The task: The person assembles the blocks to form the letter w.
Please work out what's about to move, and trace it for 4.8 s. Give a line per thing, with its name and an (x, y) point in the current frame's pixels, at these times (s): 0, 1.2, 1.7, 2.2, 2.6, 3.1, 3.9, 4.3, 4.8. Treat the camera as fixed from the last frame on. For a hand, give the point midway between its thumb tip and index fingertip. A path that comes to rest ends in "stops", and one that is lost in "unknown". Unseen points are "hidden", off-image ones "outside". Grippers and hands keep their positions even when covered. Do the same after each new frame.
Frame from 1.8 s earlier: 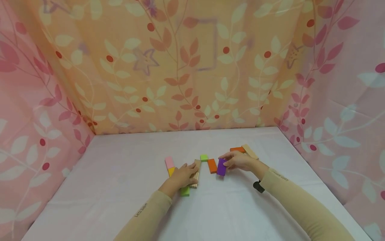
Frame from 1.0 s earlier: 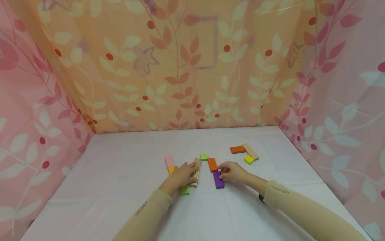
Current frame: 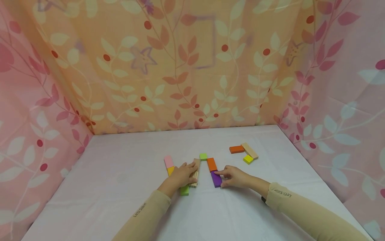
right hand: (217, 181) (214, 173) (214, 173) (212, 171) (213, 171) (212, 173) (212, 168) (217, 178) (216, 175)

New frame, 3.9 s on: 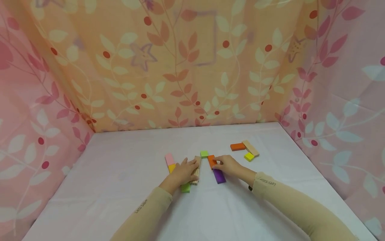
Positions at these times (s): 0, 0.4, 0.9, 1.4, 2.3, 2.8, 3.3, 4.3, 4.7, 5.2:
small yellow square block: (249, 157) (249, 157) (249, 157) (249, 157) (249, 157) (249, 157) (245, 161) (233, 183) stops
left hand: (198, 172) (205, 173) (211, 173) (212, 174) (219, 169) stops
right hand: (213, 165) (218, 176) (217, 172) (218, 183) (247, 157) (248, 159) (243, 164) (231, 182) (230, 183) (234, 170)

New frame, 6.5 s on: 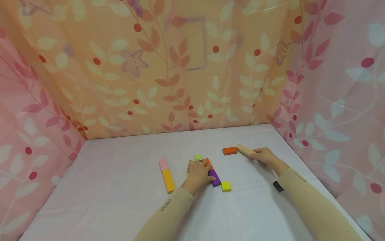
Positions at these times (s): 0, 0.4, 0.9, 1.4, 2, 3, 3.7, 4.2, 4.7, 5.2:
long plain wooden block: (246, 151) (247, 151) (241, 163) (234, 169) (232, 171) stops
right hand: (251, 155) (254, 149) (242, 154) (233, 164) (232, 167) (235, 158) (234, 153) (236, 147) (233, 152) (231, 154)

